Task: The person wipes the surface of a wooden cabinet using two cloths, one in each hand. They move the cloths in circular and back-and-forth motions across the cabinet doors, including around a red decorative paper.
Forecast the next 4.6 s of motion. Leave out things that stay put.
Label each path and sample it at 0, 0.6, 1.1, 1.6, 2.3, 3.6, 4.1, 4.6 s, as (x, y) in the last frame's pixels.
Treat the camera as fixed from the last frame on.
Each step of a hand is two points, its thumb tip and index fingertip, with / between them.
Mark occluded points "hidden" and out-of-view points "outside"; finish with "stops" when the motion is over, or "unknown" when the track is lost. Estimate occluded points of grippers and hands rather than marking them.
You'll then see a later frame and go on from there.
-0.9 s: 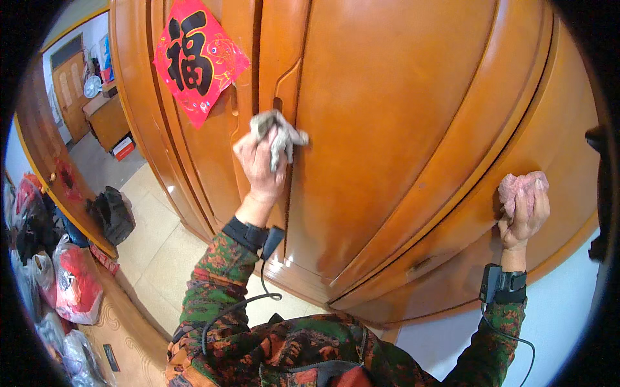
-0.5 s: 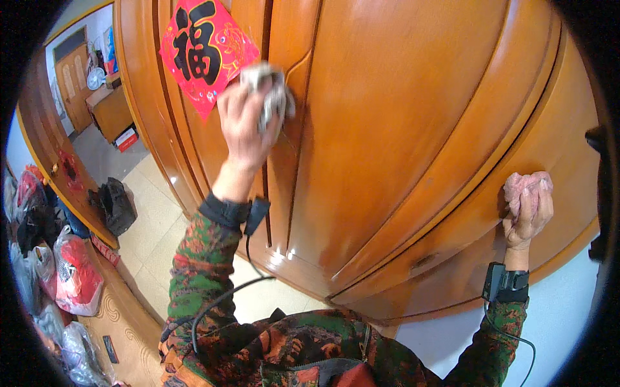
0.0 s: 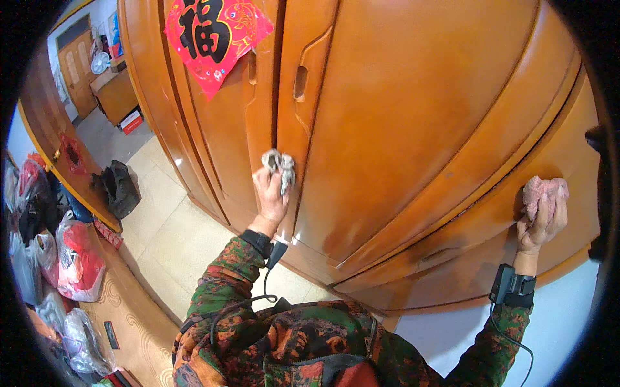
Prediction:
gray cloth: (280, 167) (278, 150) (297, 224) (313, 190) (304, 202) (280, 207) (314, 156) (395, 166)
left hand: (284, 181)/(282, 171) (284, 162)/(279, 144) (292, 216)/(289, 218) (308, 180)/(296, 175) (312, 217)/(303, 197) (265, 197)/(271, 193) (325, 186)/(326, 156) (385, 207)/(399, 196)

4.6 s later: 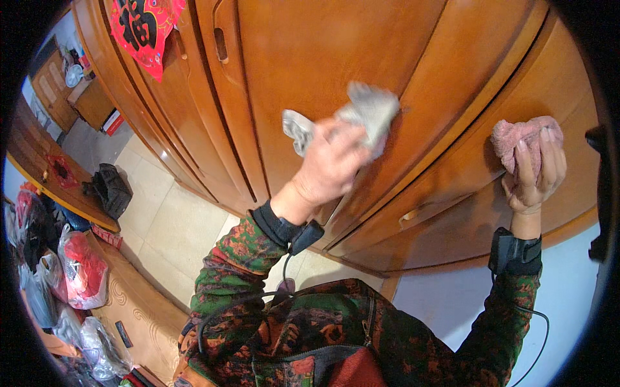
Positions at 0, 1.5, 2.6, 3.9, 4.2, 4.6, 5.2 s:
gray cloth: (354, 119) (269, 68) (329, 160) (348, 187) (337, 179) (255, 190) (197, 256)
pink cloth: (524, 141) (519, 142) (520, 135) (446, 227) (485, 174) (378, 188) (331, 177)
left hand: (349, 164)/(362, 151) (267, 88)/(255, 62) (326, 174)/(332, 164) (344, 197)/(348, 195) (327, 196)/(335, 188) (257, 207)/(254, 188) (201, 269)/(194, 253)
right hand: (511, 166)/(517, 137) (514, 165)/(511, 143) (513, 154)/(514, 136) (437, 231)/(435, 222) (464, 180)/(466, 177) (374, 189)/(371, 186) (332, 190)/(324, 183)

